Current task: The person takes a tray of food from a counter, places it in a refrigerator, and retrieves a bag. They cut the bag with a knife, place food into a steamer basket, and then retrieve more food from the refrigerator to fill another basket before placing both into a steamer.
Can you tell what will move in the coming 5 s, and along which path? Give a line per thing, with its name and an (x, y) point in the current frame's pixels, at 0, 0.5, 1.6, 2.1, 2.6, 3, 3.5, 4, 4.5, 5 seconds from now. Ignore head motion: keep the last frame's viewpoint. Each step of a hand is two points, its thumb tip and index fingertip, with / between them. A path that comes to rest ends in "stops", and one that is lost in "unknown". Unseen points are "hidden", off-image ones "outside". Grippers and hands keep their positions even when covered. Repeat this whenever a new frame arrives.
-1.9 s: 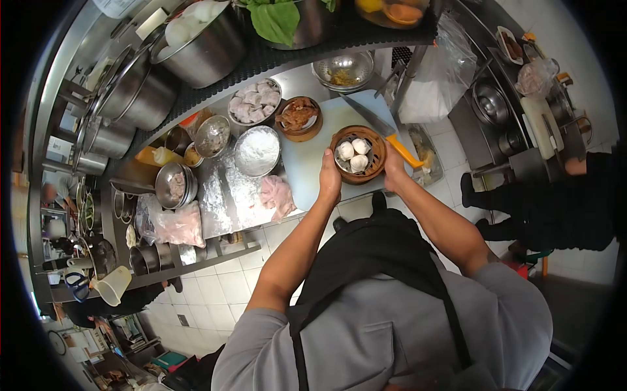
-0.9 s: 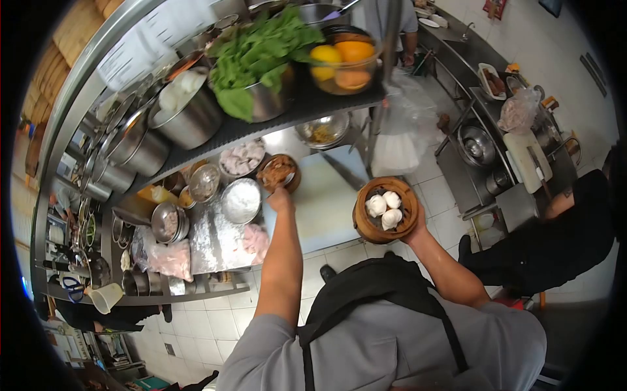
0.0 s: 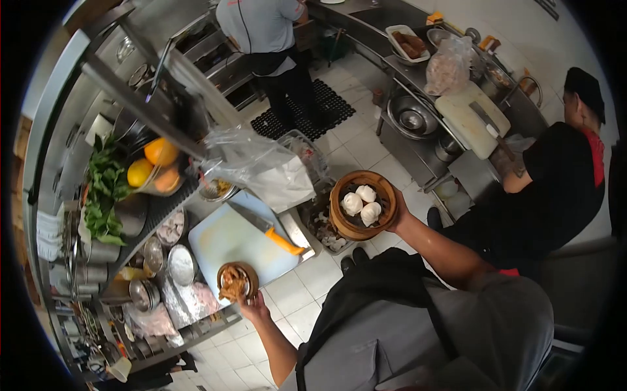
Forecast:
bamboo basket with three white dumplings: (362, 205) (391, 149) (345, 60) (290, 35) (266, 23) (264, 10) (269, 7) (280, 11) (297, 11) (319, 12)
bamboo basket with chicken feet: (237, 282) (291, 282) (315, 111) (269, 80) (237, 54) (234, 19) outside outside (337, 10) (341, 5)
left hand: (240, 294)/(241, 289) (291, 306)/(286, 297) (314, 128)/(311, 131) (269, 94)/(267, 98) (235, 65)/(235, 67) (228, 27)/(230, 28) (241, 2)/(244, 4) outside (333, 11)/(332, 14) outside
right hand: (382, 181)/(361, 184) (407, 132)/(391, 131) (354, 46)/(344, 50) (297, 24)/(288, 28) (273, 15)/(265, 18) (272, 4)/(265, 6) (279, 2)/(273, 3) (291, 7)/(287, 7) (294, 10)/(305, 12) (329, 9)/(326, 8)

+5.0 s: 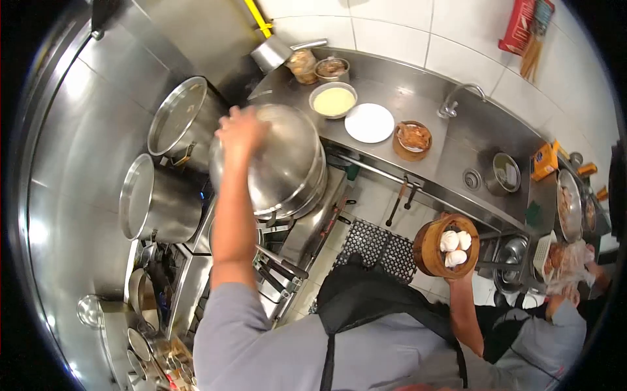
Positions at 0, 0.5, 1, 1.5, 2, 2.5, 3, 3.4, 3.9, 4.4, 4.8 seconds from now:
bamboo basket with three white dumplings: (448, 247) (422, 184) (398, 162) (383, 152) (307, 147) (281, 177) (260, 189) (253, 195) (240, 184) stops
domed steel steamer lid: (266, 156) (216, 122) (152, 173) (150, 163) stops
left hand: (269, 124)/(252, 109) (190, 113)/(183, 102) (118, 153)/(116, 156) (346, 144)/(338, 135) (273, 142)/(283, 147) (253, 172)/(261, 172) (249, 174)/(241, 169) (255, 172)/(244, 157) (258, 157)/(247, 154) (402, 150)/(396, 153) (395, 146)/(390, 148)
right hand: (473, 239)/(460, 229) (438, 163)/(424, 158) (391, 154)/(393, 139) (400, 119)/(383, 120) (324, 95)/(315, 116) (279, 144)/(278, 154) (251, 171)/(245, 173) (357, 111)/(348, 109) (433, 137)/(433, 140) (424, 124)/(420, 131) (420, 115)/(416, 126)

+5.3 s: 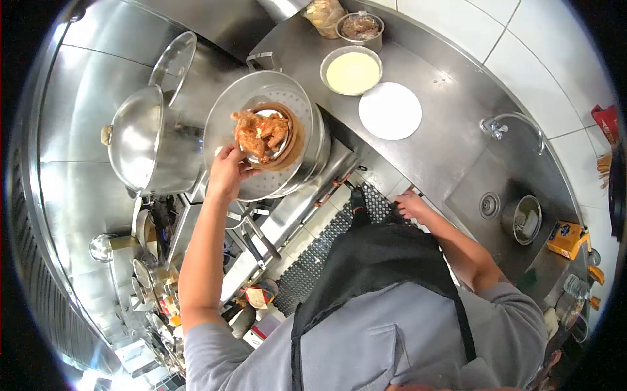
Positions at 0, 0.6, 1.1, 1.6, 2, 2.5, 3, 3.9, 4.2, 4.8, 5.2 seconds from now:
bamboo basket with chicken feet: (267, 136) (282, 146) stops
dark bamboo basket with four siomai: (257, 115) (257, 115) (257, 115) (257, 115) (257, 115) (247, 91) (427, 158) stops
orange-handled tongs: hidden hidden (380, 179) (264, 35) (234, 70) (234, 95) (505, 159) (529, 239) (531, 245) (531, 239) (533, 240)
left hand: (244, 149)/(248, 146) (270, 158)/(276, 156) (382, 203)/(372, 156) (184, 159)/(138, 134) (199, 297)/(200, 294) (198, 263)/(193, 256) (394, 189)/(390, 169) (428, 147)/(419, 120) (427, 150)/(418, 114) (424, 163)/(421, 120) (432, 170)/(430, 126)
right hand: (396, 198)/(396, 199) (407, 182)/(415, 173) (374, 190)/(376, 168) (248, 77)/(244, 69) (223, 86)/(226, 84) (215, 42)/(223, 48) (473, 155)/(477, 168) (516, 235)/(513, 234) (518, 243)/(517, 240) stops

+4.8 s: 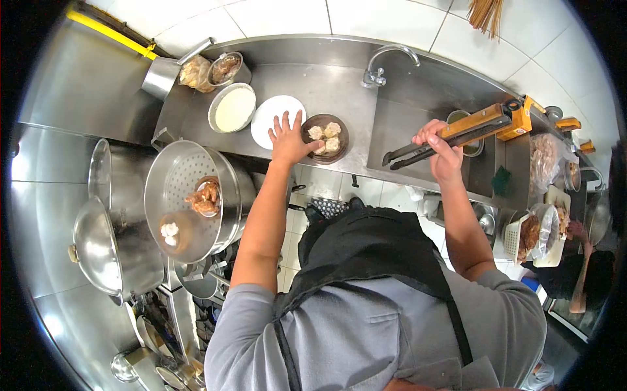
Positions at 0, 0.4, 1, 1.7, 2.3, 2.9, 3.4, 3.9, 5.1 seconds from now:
orange-handled tongs: (451, 134) (453, 133) (454, 137) (454, 137) (392, 144) (256, 250) (255, 250) (256, 251) (319, 186)
left hand: (322, 145)/(299, 112) (332, 146)/(309, 112) (332, 128)/(309, 104) (317, 133)/(310, 131) (318, 180)/(287, 136) (265, 241)/(246, 241) (262, 243)/(243, 244) (266, 243)/(244, 243) (66, 260)/(60, 259)
right hand: (433, 140)/(430, 138) (434, 141)/(432, 140) (435, 143)/(432, 142) (435, 143)/(432, 144) (353, 166)/(351, 158) (341, 171)/(332, 147) (336, 173)/(330, 145) (324, 176)/(317, 149) (324, 192)/(318, 173)

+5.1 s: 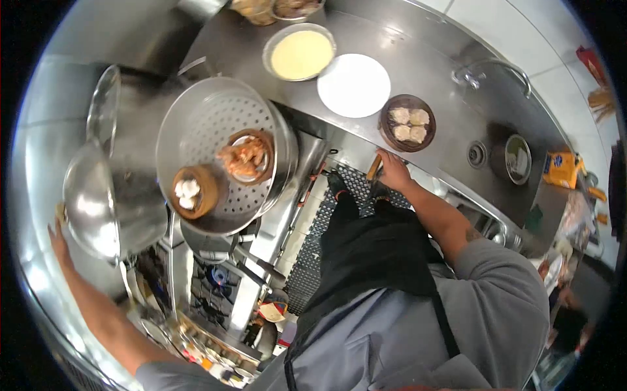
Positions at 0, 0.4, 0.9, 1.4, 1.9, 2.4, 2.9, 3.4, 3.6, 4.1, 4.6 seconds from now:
domed steel steamer lid: (90, 203) (93, 199) (119, 202) (201, 173) (205, 156) (205, 155) (212, 160) (210, 160) (210, 164) (135, 216) (144, 251)
dark bamboo basket with four siomai: (408, 123) (408, 123) (408, 123) (408, 123) (409, 124) (412, 124) (408, 124) (402, 122) (403, 121) (272, 79) (206, 124)
orange-handled tongs: (374, 167) (383, 157) (368, 160) stops
left hand: (54, 220)/(48, 218) (58, 208)/(56, 203) (69, 229)/(62, 214) (140, 178)/(128, 166) (154, 153)/(141, 144) (154, 158)/(139, 144) (158, 147)/(136, 131) (162, 160)/(139, 149) (160, 160)/(141, 147) (81, 250)/(74, 240) (95, 278)/(87, 273)
right hand: (380, 175)/(379, 154) (385, 166)/(393, 151) (423, 145)/(420, 138) (428, 125)/(417, 117) (430, 119)/(424, 115) (431, 116)/(427, 109) (430, 140)/(427, 140) (434, 124)/(434, 128) (427, 124)/(432, 128) (301, 50)/(326, 60) (217, 120)/(221, 122)

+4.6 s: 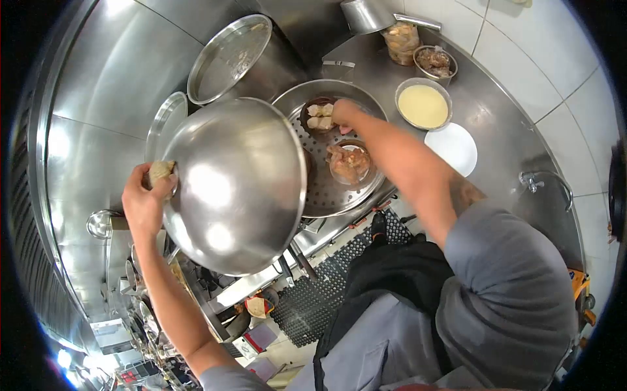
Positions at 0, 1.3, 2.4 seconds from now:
domed steel steamer lid: (233, 186) (329, 147) (330, 150)
left hand: (168, 176)/(155, 166) (300, 121)/(279, 106) (303, 118)/(286, 105)
right hand: (336, 119)/(339, 123) (356, 221)/(357, 218) (358, 218)/(358, 214)

